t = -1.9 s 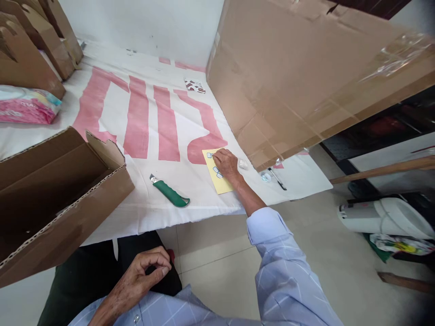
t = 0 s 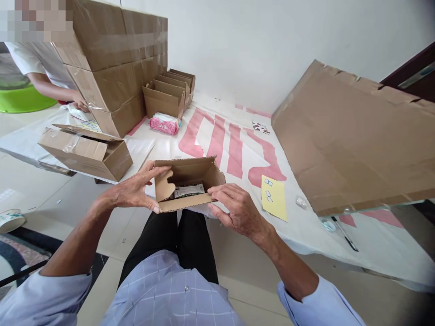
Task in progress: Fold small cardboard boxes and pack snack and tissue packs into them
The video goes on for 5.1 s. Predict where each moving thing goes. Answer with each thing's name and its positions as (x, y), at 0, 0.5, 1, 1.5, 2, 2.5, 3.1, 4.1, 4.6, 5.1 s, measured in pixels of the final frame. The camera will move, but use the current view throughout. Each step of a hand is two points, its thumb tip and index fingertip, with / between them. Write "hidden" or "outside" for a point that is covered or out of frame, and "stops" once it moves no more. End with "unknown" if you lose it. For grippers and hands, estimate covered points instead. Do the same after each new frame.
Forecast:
small open cardboard box: (187, 184) (187, 187) (191, 186) (171, 178) (182, 168) (197, 165) stops
green and white carton pack: (189, 191) (186, 194) (185, 193) (266, 150) (249, 212) (204, 214) (173, 140) (171, 114) (171, 110) (165, 143)
left hand: (162, 206)/(172, 168) (162, 204)/(159, 171) (173, 212)/(158, 166) (143, 194)/(151, 174) (164, 185)/(162, 156) (175, 191)/(174, 174) (146, 123)/(157, 121) (149, 119)/(153, 95) (143, 117)/(149, 83) (148, 146)/(153, 126)
right hand: (209, 203)/(207, 205) (194, 195)/(195, 189) (188, 191)/(189, 187) (245, 166)/(249, 155) (237, 213)/(232, 205) (198, 220)/(198, 210) (192, 139)/(192, 121) (194, 106)/(194, 89) (202, 103)/(201, 77) (180, 135)/(186, 119)

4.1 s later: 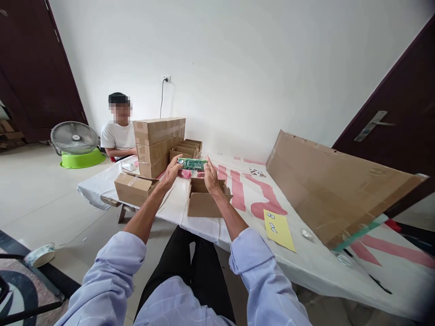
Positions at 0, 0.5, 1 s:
green and white carton pack: (192, 164) (194, 162) (188, 178)
left hand: (182, 166)/(183, 156) (181, 165)/(183, 152) (179, 180)/(181, 171)
right hand: (204, 160)/(203, 153) (208, 159)/(206, 149) (196, 174)/(199, 167)

